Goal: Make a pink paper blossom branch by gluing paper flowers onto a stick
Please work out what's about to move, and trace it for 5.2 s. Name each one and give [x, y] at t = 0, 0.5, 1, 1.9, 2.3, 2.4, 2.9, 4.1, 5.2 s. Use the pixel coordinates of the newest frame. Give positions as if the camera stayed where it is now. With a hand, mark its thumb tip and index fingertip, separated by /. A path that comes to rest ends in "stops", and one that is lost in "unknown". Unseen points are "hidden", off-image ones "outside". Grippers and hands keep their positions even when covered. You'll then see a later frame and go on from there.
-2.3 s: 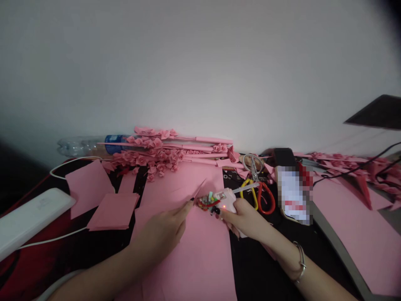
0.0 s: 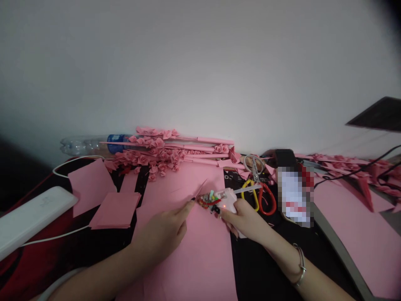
white hot glue gun: [222, 201] [221, 207] [226, 198] [223, 202] [222, 202] [223, 202] [220, 209] [219, 215] [222, 206]
left hand: [177, 221]/[192, 200] [178, 221]/[192, 199] [177, 222]/[192, 199] [178, 217]/[183, 217] stops
right hand: [219, 212]/[227, 225] [219, 218]/[224, 227] [221, 210]/[231, 221] [219, 214]/[230, 226] [220, 214]/[226, 228] [219, 214]/[224, 226] [218, 220]/[226, 231] [217, 225]/[228, 236] [219, 219]/[226, 228]

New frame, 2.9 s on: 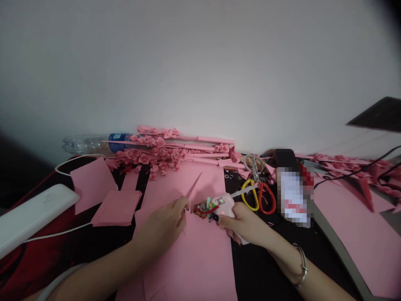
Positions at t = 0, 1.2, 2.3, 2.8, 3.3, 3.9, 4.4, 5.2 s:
white hot glue gun: [221, 208] [220, 213] [222, 205] [222, 210] [226, 199] [227, 198] [226, 199] [230, 191]
right hand: [218, 219]/[226, 229] [218, 224]/[228, 235] [219, 218]/[226, 227] [219, 222]/[230, 231] [221, 213]/[230, 226] [222, 211]/[230, 223] [221, 212]/[228, 222] [222, 200]/[230, 214]

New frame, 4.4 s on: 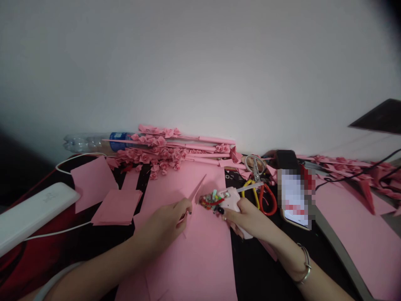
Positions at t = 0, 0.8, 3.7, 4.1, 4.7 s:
white hot glue gun: [226, 200] [230, 192] [242, 175] stops
left hand: [181, 216]/[186, 217] [181, 216]/[187, 217] [174, 212]/[187, 207] [174, 216]/[187, 207] [181, 216]/[194, 203]
right hand: [221, 212]/[229, 223] [222, 200]/[230, 214] [213, 207]/[198, 198] [207, 210]/[195, 197] [201, 213]/[195, 201]

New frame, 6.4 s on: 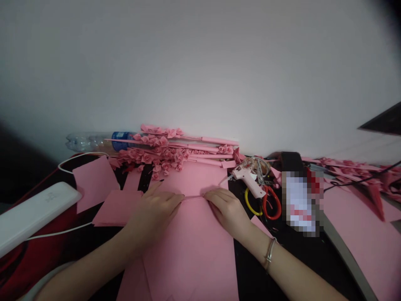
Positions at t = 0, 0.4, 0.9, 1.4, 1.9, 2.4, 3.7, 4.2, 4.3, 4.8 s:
folded pink paper piece: [194, 196] [198, 201] [196, 203] [196, 207] [197, 206] [198, 210] [200, 203] [199, 206] stops
right hand: [209, 200]/[201, 198] [208, 201]/[207, 207] [206, 204]/[205, 208] [204, 207]/[204, 213] [205, 205]/[205, 212] [204, 209]/[204, 217] [210, 204]/[207, 208] [208, 206]/[205, 211] stops

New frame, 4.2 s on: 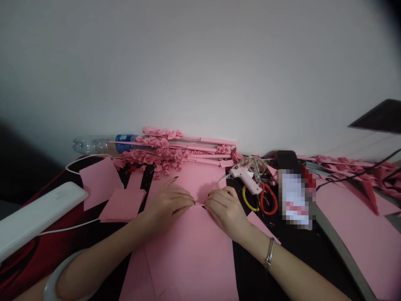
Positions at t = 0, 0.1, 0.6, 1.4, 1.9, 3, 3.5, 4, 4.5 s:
folded pink paper piece: [199, 202] [199, 202] [199, 203] [200, 204] [198, 197] [198, 202] [196, 202] [191, 185] [171, 174]
left hand: [192, 204]/[195, 210] [192, 204]/[195, 210] [191, 204]/[195, 211] [194, 204]/[199, 211] [186, 196]/[189, 201] [188, 200]/[190, 208] [187, 195]/[179, 208] [190, 188]/[196, 190] [177, 178]/[180, 190]
right hand: [206, 202]/[204, 207] [206, 202]/[204, 207] [206, 202]/[203, 208] [203, 204]/[201, 208] [212, 198]/[211, 201] [209, 203]/[206, 206] [208, 203]/[206, 207] [208, 203]/[209, 217] [260, 174]/[258, 180]

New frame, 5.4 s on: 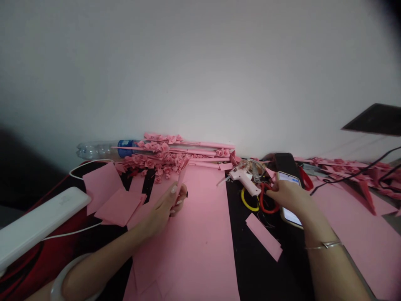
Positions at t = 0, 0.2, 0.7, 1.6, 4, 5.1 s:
folded pink paper piece: [179, 182] [181, 180] [182, 178] [178, 184] hidden [183, 194]
scissors with red and yellow handles: [260, 191] [261, 187] [278, 166] [207, 204] [215, 216] [216, 213]
left hand: [180, 184]/[185, 199] [182, 185]/[183, 199] [182, 186]/[173, 198] [177, 177]/[178, 196] unknown
right hand: [268, 190]/[274, 192] [271, 185]/[272, 185] [296, 165]/[295, 172] [218, 214]/[210, 212] [206, 231]/[226, 228] [218, 226]/[222, 221]

